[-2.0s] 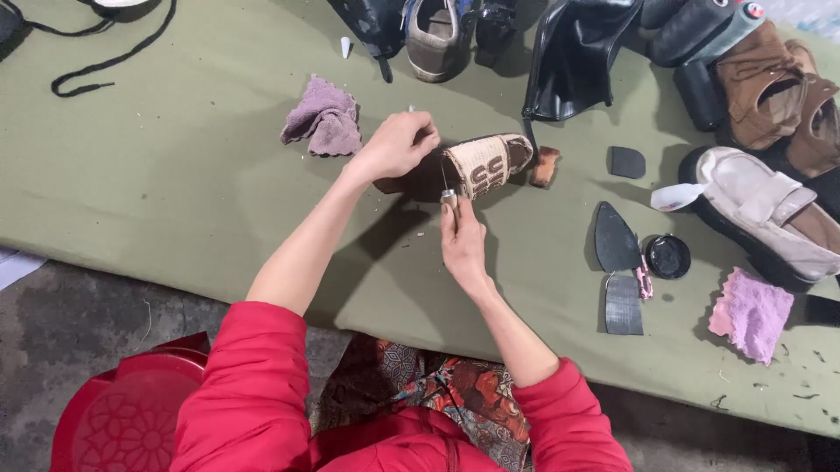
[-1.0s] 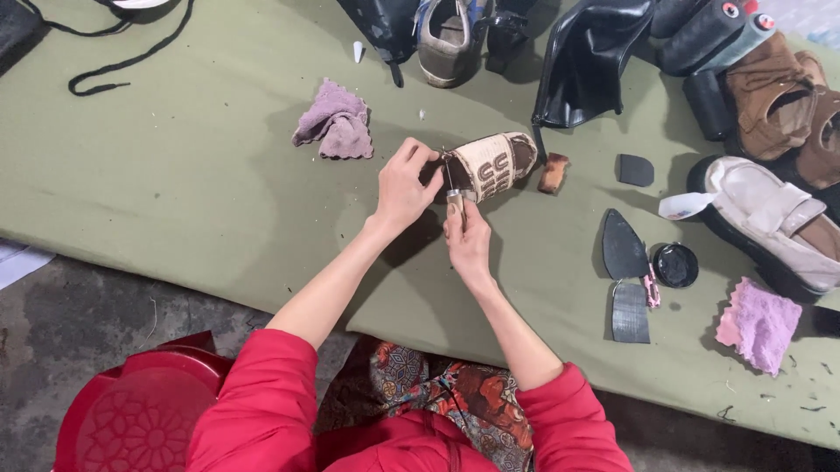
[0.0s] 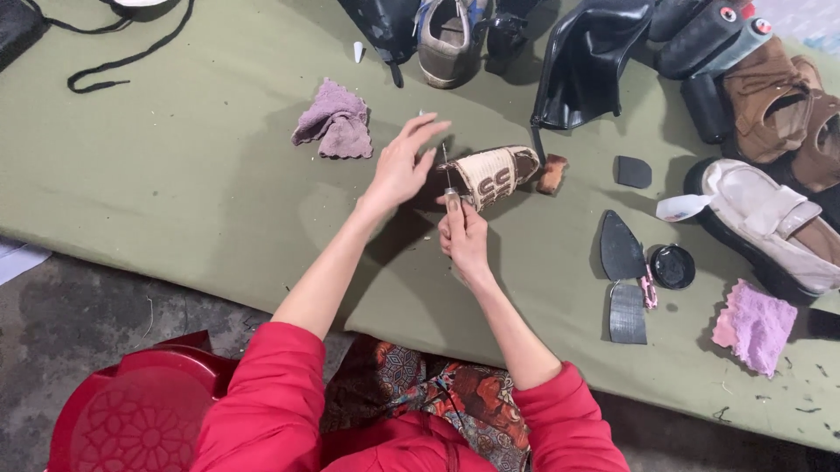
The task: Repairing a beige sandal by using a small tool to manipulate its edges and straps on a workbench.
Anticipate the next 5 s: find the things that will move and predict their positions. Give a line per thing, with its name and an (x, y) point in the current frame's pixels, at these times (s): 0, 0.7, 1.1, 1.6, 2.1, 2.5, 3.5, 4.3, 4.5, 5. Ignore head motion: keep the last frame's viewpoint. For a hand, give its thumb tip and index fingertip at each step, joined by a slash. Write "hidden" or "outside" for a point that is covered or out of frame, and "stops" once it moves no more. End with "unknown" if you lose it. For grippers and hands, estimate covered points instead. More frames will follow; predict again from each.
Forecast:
left hand: (432, 155)/(450, 126) (432, 153)/(439, 147) (434, 143)/(437, 140) (433, 154)/(433, 156) (432, 152)/(429, 155) (431, 160)/(430, 161) (425, 153)/(429, 137) (437, 150)/(444, 152) (441, 155)/(443, 153) (439, 149)/(442, 142)

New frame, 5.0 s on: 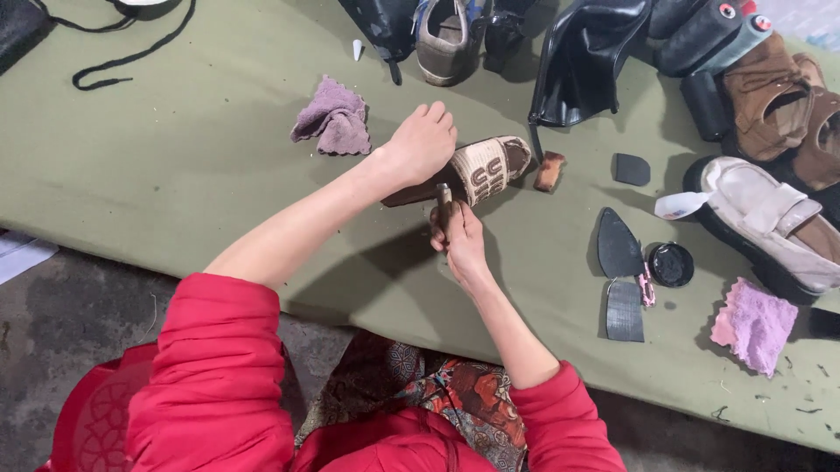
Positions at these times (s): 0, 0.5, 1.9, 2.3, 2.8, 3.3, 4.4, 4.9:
right hand: (455, 203)/(443, 212) (448, 200)/(449, 213) (458, 200)/(432, 192) (456, 199)/(431, 192) (457, 199)/(431, 192) (458, 201)/(433, 200) stops

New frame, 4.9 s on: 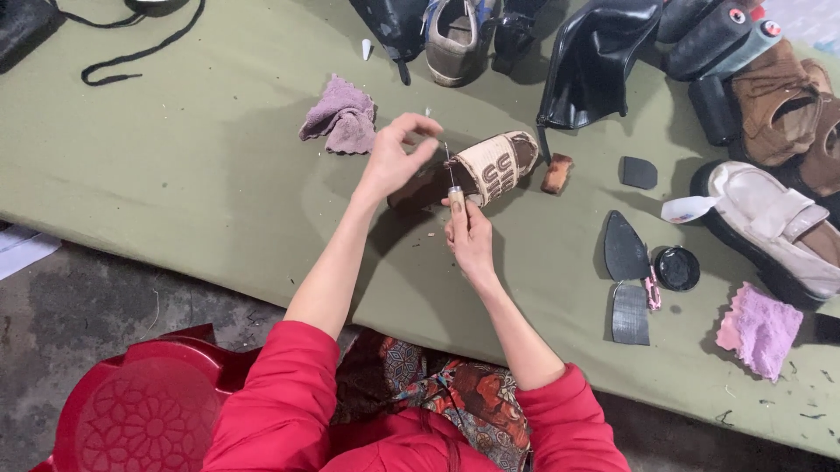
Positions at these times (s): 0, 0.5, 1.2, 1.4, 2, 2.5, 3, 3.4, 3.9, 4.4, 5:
left hand: (434, 143)/(441, 129) (441, 143)/(443, 149) (449, 144)/(447, 142) (446, 136)/(446, 136) (433, 133)/(439, 125) (439, 150)/(441, 144) (438, 152)/(440, 149) (439, 150)/(440, 149) (437, 143)/(439, 142) (421, 146)/(438, 144) (441, 173)/(440, 160)
right hand: (457, 203)/(443, 203) (455, 204)/(445, 213) (457, 204)/(448, 220) (459, 203)/(444, 214) (461, 203)/(439, 206) (462, 201)/(440, 204) (461, 202)/(439, 204) (465, 201)/(436, 206) (467, 201)/(439, 207) (467, 202)/(440, 208) (466, 211)/(465, 206)

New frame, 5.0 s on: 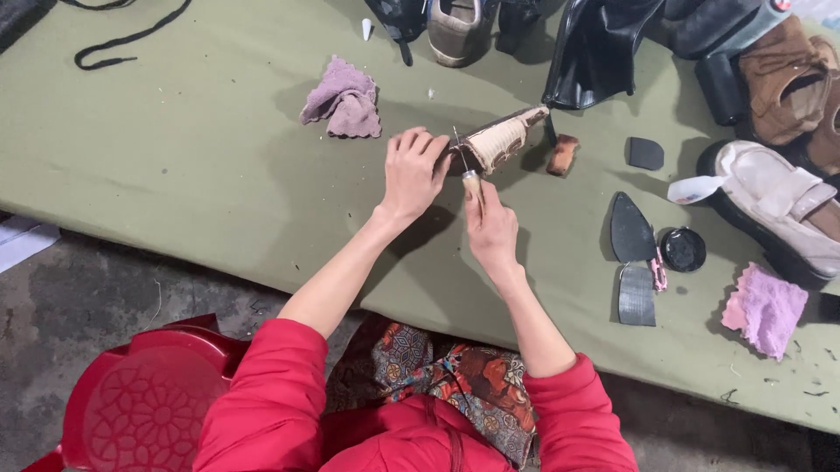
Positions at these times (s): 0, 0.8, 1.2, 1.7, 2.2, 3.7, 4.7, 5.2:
wooden-handled awl: (472, 184) (468, 187) (468, 187) (466, 185) (466, 179) (464, 182) (463, 154) (460, 146)
left hand: (449, 155)/(447, 141) (433, 151)/(435, 147) (384, 209)/(384, 210) (453, 157)/(452, 142) (452, 147)/(450, 136) (425, 139)/(426, 134) (430, 142)/(430, 133) (431, 149)/(430, 140)
right hand: (475, 192)/(473, 189) (471, 196)/(466, 203) (470, 195)/(464, 202) (472, 192)/(456, 191) (476, 183)/(452, 185) (466, 194)/(464, 171) (464, 163)/(463, 147) (461, 151)/(461, 149)

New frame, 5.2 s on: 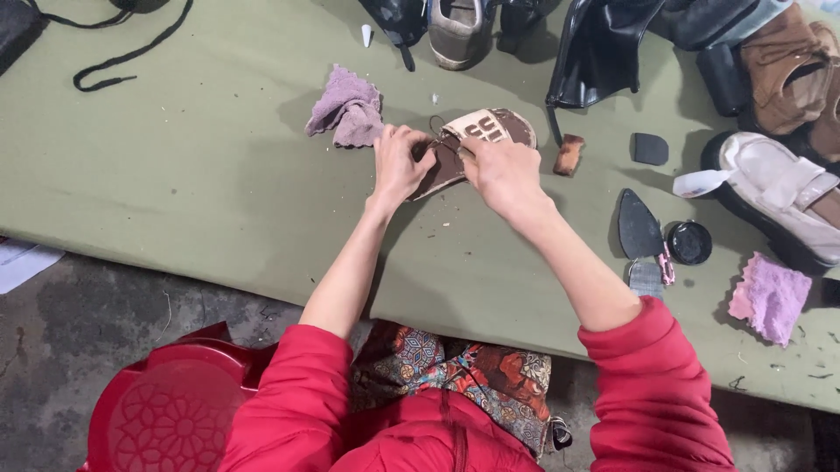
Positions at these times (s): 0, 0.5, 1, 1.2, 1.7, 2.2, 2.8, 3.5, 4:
wooden-handled awl: (463, 153) (459, 147) (460, 147) (459, 147) (458, 148) (451, 134) (447, 140) (464, 187) (467, 194)
right hand: (465, 159)/(465, 156) (468, 149)/(468, 151) (473, 146)/(468, 146) (471, 146)/(467, 148) (472, 147)/(466, 145) (462, 140)/(465, 142) (459, 148)/(459, 148) (461, 198)/(474, 184) (464, 207)/(471, 200)

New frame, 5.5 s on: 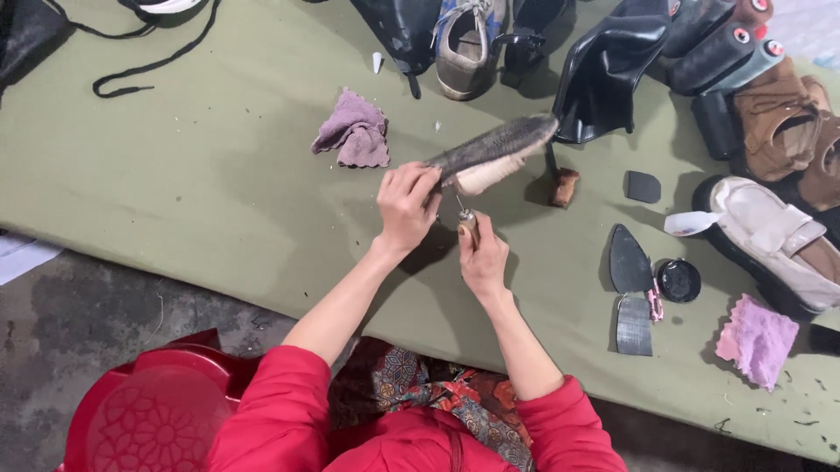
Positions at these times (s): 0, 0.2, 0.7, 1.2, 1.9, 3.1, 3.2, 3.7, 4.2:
beige and brown slide sandal: (479, 153) (482, 172) (489, 179) (485, 171) (465, 175) (467, 173) stops
wooden-handled awl: (467, 220) (473, 221) (475, 226) (474, 223) (469, 225) (468, 205) (471, 203) (474, 202) (477, 199)
left hand: (436, 179)/(439, 173) (447, 193)/(452, 188) (451, 200)/(459, 196) (449, 191)/(453, 187) (433, 190)/(436, 174) (440, 184)/(438, 173) stops
right hand: (466, 227)/(470, 218) (476, 226)/(478, 210) (473, 223)/(476, 206) (474, 227)/(481, 205) (466, 228)/(473, 202) (465, 219)/(481, 213) (469, 217)/(484, 211) (470, 213)/(485, 209) (475, 209)/(485, 199)

